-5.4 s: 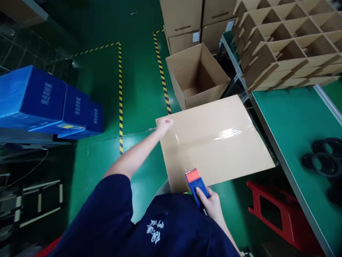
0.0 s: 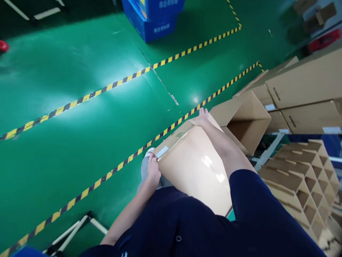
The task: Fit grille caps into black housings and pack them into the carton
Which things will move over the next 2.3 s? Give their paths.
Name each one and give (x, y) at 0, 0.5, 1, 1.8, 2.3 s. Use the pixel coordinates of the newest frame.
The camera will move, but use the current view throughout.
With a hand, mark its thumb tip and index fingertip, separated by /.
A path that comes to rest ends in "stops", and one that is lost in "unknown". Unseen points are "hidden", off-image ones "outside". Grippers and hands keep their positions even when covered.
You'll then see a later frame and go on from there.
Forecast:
taped cardboard carton: (197, 168) (205, 159) (222, 176) (235, 187) (237, 190)
right hand: (188, 122)/(194, 116) (158, 157)/(155, 152) (221, 230)/(217, 226) (223, 222)/(218, 216) (224, 224)/(219, 220)

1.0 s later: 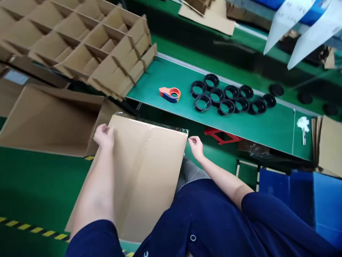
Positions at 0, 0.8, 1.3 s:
taped cardboard carton: (136, 178) (140, 154) (142, 152)
left hand: (114, 128)/(108, 128) (122, 116)/(121, 118) (122, 116)/(117, 116)
right hand: (189, 138)/(190, 139) (183, 134)/(184, 133) (184, 134)/(186, 133)

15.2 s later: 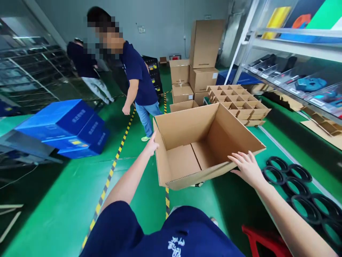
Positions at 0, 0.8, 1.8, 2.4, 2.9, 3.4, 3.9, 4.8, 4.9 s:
open empty cardboard carton: (203, 146) (216, 155) (209, 154) (210, 156) (207, 149) (205, 152) (200, 150) (214, 142) (214, 143)
left hand: (162, 147)/(157, 131) (155, 169)/(154, 167) (161, 151)/(162, 152) (162, 149)/(161, 149) (160, 152)/(158, 151) (162, 151)/(160, 150) (192, 164)/(188, 152) (205, 179)/(205, 171) (206, 180)/(206, 172)
right hand: (234, 167)/(230, 160) (220, 175)/(223, 175) (209, 156)/(212, 153) (235, 197)/(221, 191) (225, 174)/(223, 173) (238, 216)/(226, 205) (224, 195)/(217, 173) (222, 177)/(222, 174) (224, 176)/(223, 174)

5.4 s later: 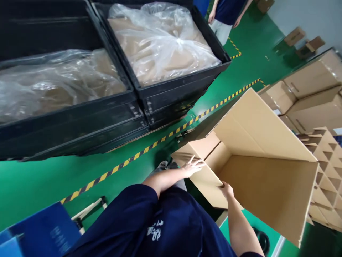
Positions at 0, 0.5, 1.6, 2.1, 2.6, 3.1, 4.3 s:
open empty cardboard carton: (248, 164) (246, 160) (245, 160) (246, 159) (239, 140) (255, 164) (306, 220)
left hand: (196, 170)/(202, 171) (195, 168)/(199, 172) (196, 168)/(199, 170) (196, 167)/(205, 164) (193, 150)/(199, 148) (212, 174)/(219, 168) outside
right hand: (218, 187)/(218, 184) (218, 188)/(218, 183) (219, 188)/(218, 184) (219, 188)/(218, 183) (214, 176)/(213, 175) (217, 173)/(215, 174) outside

